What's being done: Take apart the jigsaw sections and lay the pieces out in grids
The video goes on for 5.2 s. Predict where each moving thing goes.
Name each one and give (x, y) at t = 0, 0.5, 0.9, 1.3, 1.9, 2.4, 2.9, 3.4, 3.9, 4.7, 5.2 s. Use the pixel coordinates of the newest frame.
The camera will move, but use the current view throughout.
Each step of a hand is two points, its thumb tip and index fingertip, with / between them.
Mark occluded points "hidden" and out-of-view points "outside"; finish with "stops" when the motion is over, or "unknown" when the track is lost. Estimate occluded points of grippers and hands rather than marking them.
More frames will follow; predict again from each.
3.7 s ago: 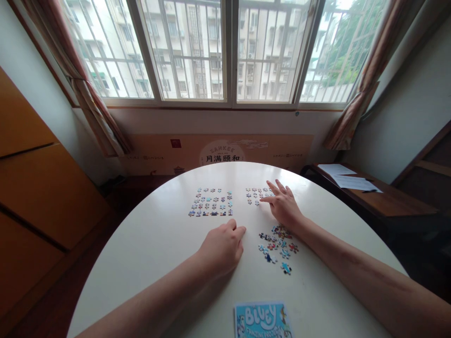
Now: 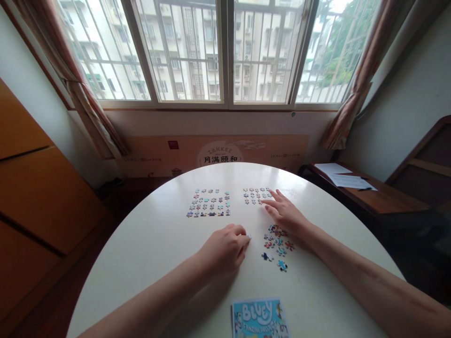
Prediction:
light blue jigsaw piece: (249, 238) (249, 239) (249, 239) (249, 239) (249, 239) (250, 238) (268, 207) (267, 204) stops
multicoloured jigsaw piece: hidden hidden hidden hidden hidden hidden hidden hidden (279, 223) (280, 220) (281, 212)
right hand: (267, 207)/(261, 203) (267, 208)/(262, 203) (263, 207)/(259, 203) (264, 207)/(260, 202) (266, 206)/(261, 201) (257, 241)/(249, 241) (272, 205)/(268, 208) (271, 205)/(267, 211) (272, 202)/(265, 205) (284, 218)/(283, 217) (284, 208)/(282, 209)

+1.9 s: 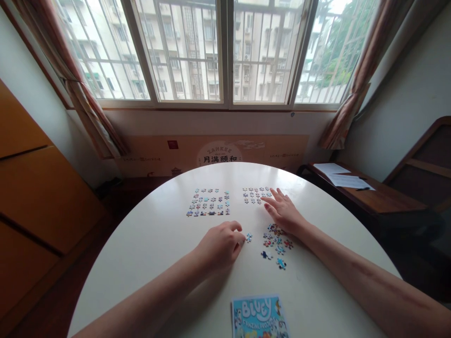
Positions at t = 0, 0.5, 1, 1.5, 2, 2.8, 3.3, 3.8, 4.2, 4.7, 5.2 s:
light blue jigsaw piece: (248, 238) (249, 237) (267, 207) (266, 203) stops
multicoloured jigsaw piece: hidden hidden hidden hidden (278, 222) (279, 219) (279, 211) (272, 202) stops
navy and pale blue jigsaw piece: (266, 255) (266, 255) (266, 255) (266, 255) (266, 255) (266, 255) (266, 255) (266, 255) (266, 255) (267, 254) (243, 235)
blue and white jigsaw piece: hidden hidden hidden hidden hidden hidden hidden hidden (270, 228) (270, 228) (254, 222)
left hand: (241, 242)/(242, 249) (242, 243)/(248, 246) (239, 243)/(245, 248) (239, 244)/(244, 250) (241, 243)/(244, 248) (240, 243)/(244, 246) (240, 243)/(244, 247) (239, 243)/(245, 245) (239, 243)/(244, 245) (253, 255)/(265, 254) (237, 239)/(242, 241)
right hand: (265, 205)/(260, 200) (256, 240)/(248, 240) (271, 204)/(267, 208) (270, 204)/(266, 210) (271, 201)/(264, 204) (282, 217)/(282, 216) (283, 207)/(281, 209) (276, 202)/(272, 203) (274, 202)/(270, 203) (281, 216)/(271, 220) (267, 219)/(255, 223)

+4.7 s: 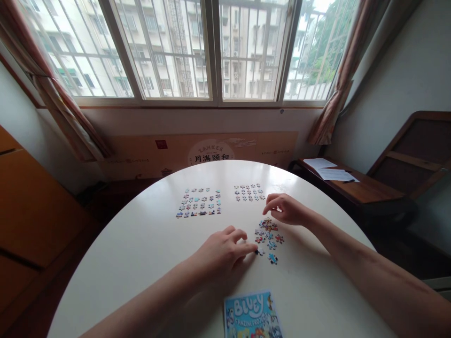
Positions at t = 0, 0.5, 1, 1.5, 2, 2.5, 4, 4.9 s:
navy and pale blue jigsaw piece: (259, 252) (235, 234) hidden hidden hidden (233, 237) (246, 209) (245, 208)
blue and white jigsaw piece: (262, 224) (245, 221) (240, 217) (240, 213) (238, 207) stops
left hand: (245, 254)/(257, 252) (228, 239)/(234, 241) (234, 247)/(233, 255) (231, 245)/(231, 251) (230, 247)/(231, 252) (228, 241)/(228, 249) (229, 241)/(235, 245) (230, 241)/(235, 245)
right hand: (273, 212)/(263, 218) (258, 217)/(247, 222) (250, 223)/(241, 227) (246, 220)/(240, 220) (243, 213)/(236, 213) (248, 216)/(244, 220) (250, 211)/(245, 215) (259, 233)/(261, 235)

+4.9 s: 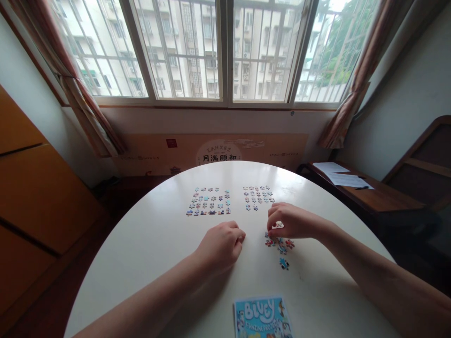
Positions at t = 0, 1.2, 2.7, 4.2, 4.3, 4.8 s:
purple-blue patterned jigsaw piece: (268, 235) (256, 232) (258, 237) stops
left hand: (240, 240)/(245, 245) (239, 247)/(235, 253) (192, 191)/(202, 192) (189, 191)/(199, 192) stops
right hand: (270, 234)/(271, 237) (261, 233)/(250, 235) (217, 189)/(208, 192) (222, 189)/(216, 193) (222, 190)/(215, 194) (225, 183)/(217, 187)

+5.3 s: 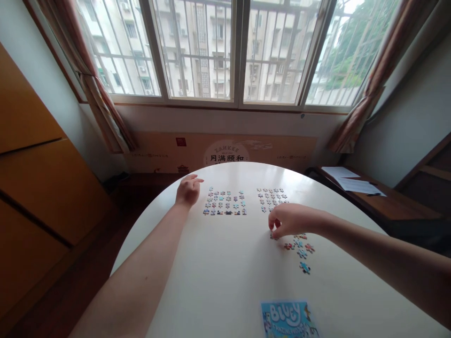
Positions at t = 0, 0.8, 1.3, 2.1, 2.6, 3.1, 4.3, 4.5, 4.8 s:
purple-blue patterned jigsaw piece: (273, 236) (258, 219) (235, 185) (236, 193) stops
red and orange jigsaw piece: (288, 246) (288, 246) (288, 246) (288, 246) (288, 246) (288, 246) (287, 225) stops
left hand: (196, 183)/(204, 182) (197, 183)/(204, 184) (197, 184)/(204, 185) (197, 185)/(204, 185) (198, 184)/(204, 185) (250, 191)/(249, 195) (285, 233)/(284, 236) (283, 230)/(288, 232) (280, 227)/(285, 230)
right hand: (276, 236)/(272, 233) (261, 223)/(254, 217) (232, 185)/(234, 185) (234, 194)/(235, 191) (236, 178)/(237, 177) (307, 216)/(303, 214) (296, 223)/(290, 227) (293, 226)/(286, 229) (292, 225)/(284, 227)

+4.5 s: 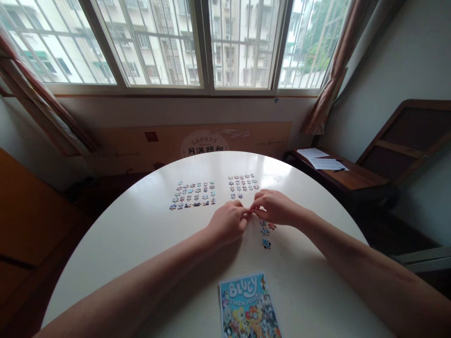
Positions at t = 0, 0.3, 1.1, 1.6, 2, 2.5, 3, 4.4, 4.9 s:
red and orange jigsaw piece: (250, 211) (249, 211) (247, 196) stops
brownish patterned jigsaw piece: (262, 210) (262, 210) (262, 210) (262, 210) (261, 209) (260, 200) (258, 198) (252, 195) (252, 195)
orange and blue jigsaw piece: (262, 216) (262, 216) (262, 216) (262, 216) (262, 215) (253, 214) (252, 214) (264, 201) (259, 194)
left hand: (246, 216)/(252, 217) (243, 213)/(249, 215) (241, 216)/(238, 223) (242, 218)/(239, 224) (248, 224)/(259, 220) (243, 219)/(249, 215) (244, 218)/(244, 220) (244, 218)/(240, 224) (245, 217)/(240, 224)
right hand: (255, 210)/(250, 214) (256, 209)/(249, 212) (252, 196)/(246, 197) (261, 196)/(257, 198) (270, 207)/(262, 210) (262, 200)/(260, 199) (263, 196)/(259, 197) (267, 200)/(262, 203) (260, 193)/(257, 195)

